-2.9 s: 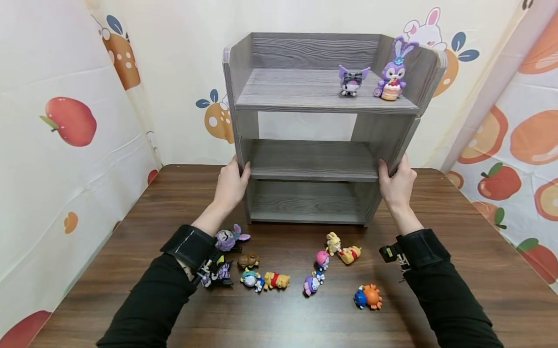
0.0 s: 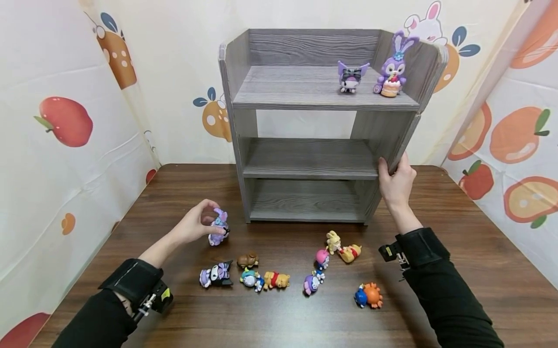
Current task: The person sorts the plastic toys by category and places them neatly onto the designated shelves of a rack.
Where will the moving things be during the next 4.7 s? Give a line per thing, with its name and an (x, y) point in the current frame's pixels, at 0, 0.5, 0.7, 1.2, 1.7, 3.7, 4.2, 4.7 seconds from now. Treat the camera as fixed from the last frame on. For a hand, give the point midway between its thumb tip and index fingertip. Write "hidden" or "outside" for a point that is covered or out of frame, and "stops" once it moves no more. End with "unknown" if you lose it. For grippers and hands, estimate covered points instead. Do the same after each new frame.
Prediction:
purple bunny-hooded Kuromi figure: (219, 229) (211, 234) (211, 234) (212, 235) (214, 233) hidden (296, 153) hidden
left hand: (220, 222) (208, 230) (211, 230) (215, 239) (217, 236) unknown

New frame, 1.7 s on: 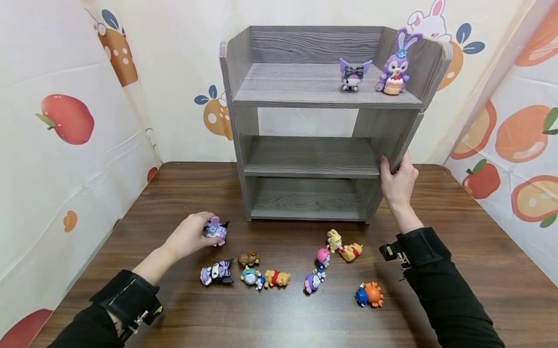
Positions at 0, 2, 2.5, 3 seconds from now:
purple bunny-hooded Kuromi figure: (215, 231) hidden (296, 152) hidden

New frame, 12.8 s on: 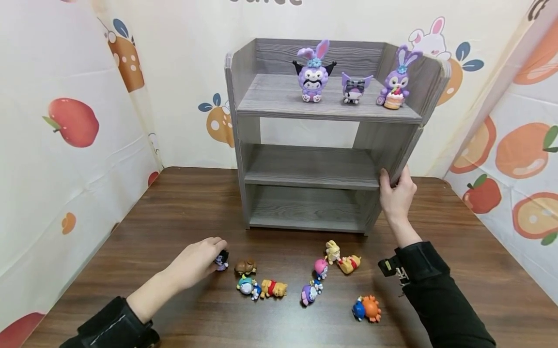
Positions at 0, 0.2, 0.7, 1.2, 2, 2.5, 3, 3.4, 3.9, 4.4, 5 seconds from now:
black-eared Kuromi figure in purple dress: (221, 260) (220, 258) (236, 239) (262, 190) (261, 84) (267, 73) (268, 77) (268, 77) (270, 79) (269, 80) (265, 79)
left hand: (220, 261) (220, 260) (236, 243) (265, 193) (263, 89) (268, 73) (270, 75) (268, 80) (268, 81) (273, 61) (271, 74)

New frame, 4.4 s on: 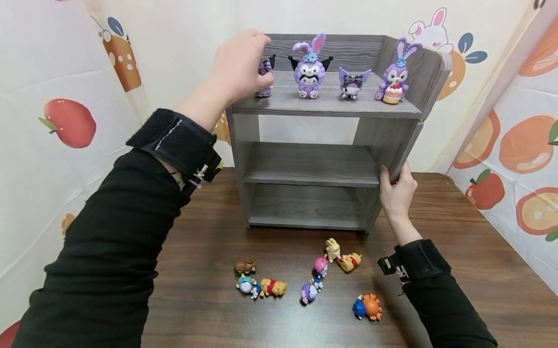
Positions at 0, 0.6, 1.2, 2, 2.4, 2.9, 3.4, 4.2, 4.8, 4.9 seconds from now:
small brown owl figure: (245, 266) (245, 266) (245, 266) (247, 267) (246, 262) (247, 260) (249, 261) (249, 260) (256, 229) (258, 220)
left hand: (267, 57) (264, 70) (273, 211) (239, 271) (242, 268) (243, 262) (247, 263) (249, 263) (258, 230) (260, 221)

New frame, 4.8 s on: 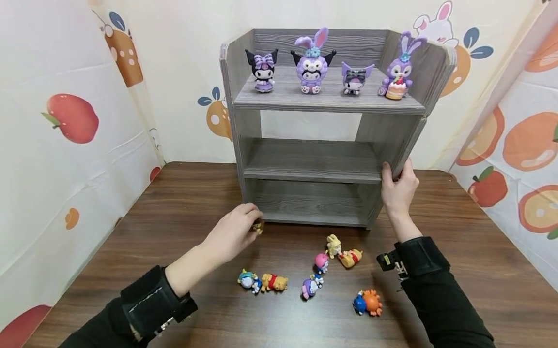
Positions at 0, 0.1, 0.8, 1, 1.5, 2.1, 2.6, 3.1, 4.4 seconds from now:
small brown owl figure: (258, 225) (259, 216) (267, 163) (267, 158) (266, 156) hidden hidden (262, 156) (262, 156)
left hand: (260, 226) (262, 217) (270, 160) (269, 154) (264, 155) (264, 157) (272, 152) (290, 195) (284, 289)

